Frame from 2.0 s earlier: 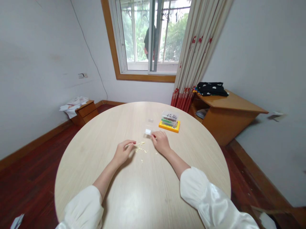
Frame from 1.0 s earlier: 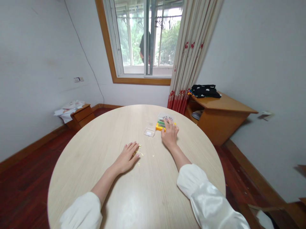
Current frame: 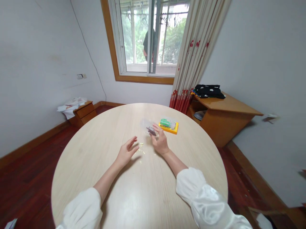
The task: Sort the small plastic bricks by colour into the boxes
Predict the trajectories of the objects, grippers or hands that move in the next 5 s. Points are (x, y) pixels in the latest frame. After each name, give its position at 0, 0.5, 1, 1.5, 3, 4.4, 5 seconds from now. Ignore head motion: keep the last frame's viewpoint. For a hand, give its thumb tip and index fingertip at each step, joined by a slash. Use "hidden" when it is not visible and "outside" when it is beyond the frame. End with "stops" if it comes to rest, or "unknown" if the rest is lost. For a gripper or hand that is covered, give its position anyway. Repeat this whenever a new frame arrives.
clear box for brown bricks: (150, 127) (133, 140) (133, 141) (136, 141) (137, 138) (123, 136) (123, 132)
left hand: (138, 146)/(137, 137) (134, 142)/(136, 138) (137, 145)/(137, 139) (133, 141)/(135, 136) (130, 145)/(129, 139) (115, 140)/(114, 144) (125, 145)/(125, 141)
right hand: (152, 135)/(152, 128) (136, 147)/(135, 136) (138, 145)/(134, 138) (146, 139)/(141, 135) (150, 138)/(148, 136) (173, 128)/(175, 120) (177, 126)/(177, 121)

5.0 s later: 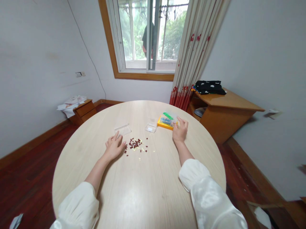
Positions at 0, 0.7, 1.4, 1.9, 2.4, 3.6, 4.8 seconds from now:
clear box for green bricks: (171, 118) (128, 136) (130, 138) (135, 137) (135, 135) (100, 128) (104, 135)
left hand: (125, 142)/(124, 138) (130, 138)/(131, 135) (134, 141)/(131, 136) (131, 139)/(133, 134) (127, 140)/(126, 131) (100, 134)/(99, 136) (101, 138)/(94, 138)
right hand: (176, 123)/(176, 118) (136, 143)/(134, 137) (135, 142)/(131, 133) (143, 137)/(139, 131) (147, 137)/(144, 135) (150, 129)/(152, 126) (170, 125)/(173, 121)

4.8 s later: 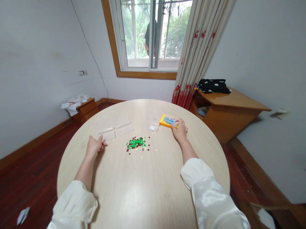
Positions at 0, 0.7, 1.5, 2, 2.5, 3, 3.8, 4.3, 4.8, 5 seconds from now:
clear box for blue bricks: (171, 121) (162, 118) (133, 137) (136, 137) (136, 133) (138, 137) (110, 124) (117, 126) (135, 128) (141, 126)
left hand: (103, 136)/(97, 137) (122, 135)/(121, 137) (138, 141)/(134, 137) (136, 142)/(134, 132) (129, 137)/(128, 132) (130, 141)/(129, 135) (112, 131)/(110, 131) (117, 133)/(116, 135) (128, 135)/(128, 137) (120, 136)/(119, 130)
right hand: (173, 125)/(176, 121) (165, 123)/(169, 115) (139, 142)/(135, 135) (146, 136)/(142, 134) (150, 136)/(148, 131) (152, 139)/(148, 136) (149, 134)/(149, 127) (148, 134)/(144, 131) (142, 135)/(141, 136) (148, 131)/(146, 132)

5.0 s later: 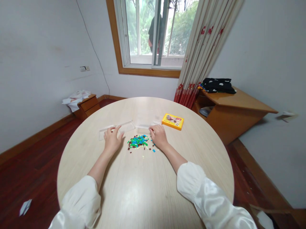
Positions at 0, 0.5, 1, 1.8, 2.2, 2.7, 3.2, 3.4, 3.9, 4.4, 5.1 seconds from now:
clear box for green bricks: (104, 133) (102, 135) (103, 135) (103, 136) (103, 137) (103, 137) (100, 138) stops
left hand: (122, 133)/(121, 127) (115, 135)/(116, 136) (117, 134)/(117, 135) (116, 136)/(118, 135) (116, 138)/(119, 138) (118, 136)/(119, 136) (117, 134)/(119, 133) (117, 134)/(118, 133) (116, 134)/(118, 133) (116, 132)/(116, 131) (115, 131)/(116, 130)
right hand: (150, 129)/(148, 130) (150, 129)/(148, 128) (147, 131)/(144, 127) (143, 135)/(142, 129) (143, 135)/(142, 130) (144, 133)/(142, 129) (157, 128)/(154, 127) (157, 128)/(154, 126) (154, 128)/(152, 125) (160, 124)/(158, 120) (170, 129)/(177, 121)

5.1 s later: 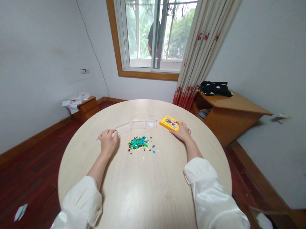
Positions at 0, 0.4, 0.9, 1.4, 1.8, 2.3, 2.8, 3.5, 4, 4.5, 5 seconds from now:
yellow hinged box: (170, 124) (160, 120) (134, 130) (138, 124) (139, 122) (141, 125) (142, 124) (146, 120) (181, 123) (177, 123) (172, 123)
left hand: (116, 133)/(116, 132) (122, 132)/(122, 133) (126, 133)/(126, 135) (123, 133)/(124, 133) (123, 135)/(124, 132) (126, 137)/(126, 135) (126, 137)/(126, 134) (131, 136)/(132, 137) (122, 133)/(123, 135) (120, 133)/(122, 134) (118, 133)/(120, 134)
right hand: (170, 131)/(176, 122) (161, 127)/(163, 118) (138, 137)/(138, 127) (152, 119)/(147, 118) (161, 115)/(154, 115) (165, 114)/(160, 116) (166, 113)/(160, 116) (155, 117)/(154, 117) (188, 119)/(187, 121) unknown

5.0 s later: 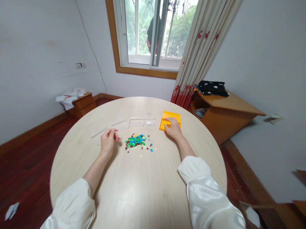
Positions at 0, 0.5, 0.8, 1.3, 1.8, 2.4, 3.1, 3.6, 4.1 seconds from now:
right hand: (166, 125)/(164, 120) (159, 128)/(154, 122) (157, 127)/(153, 123) (155, 128)/(153, 126) (155, 126)/(155, 128) stops

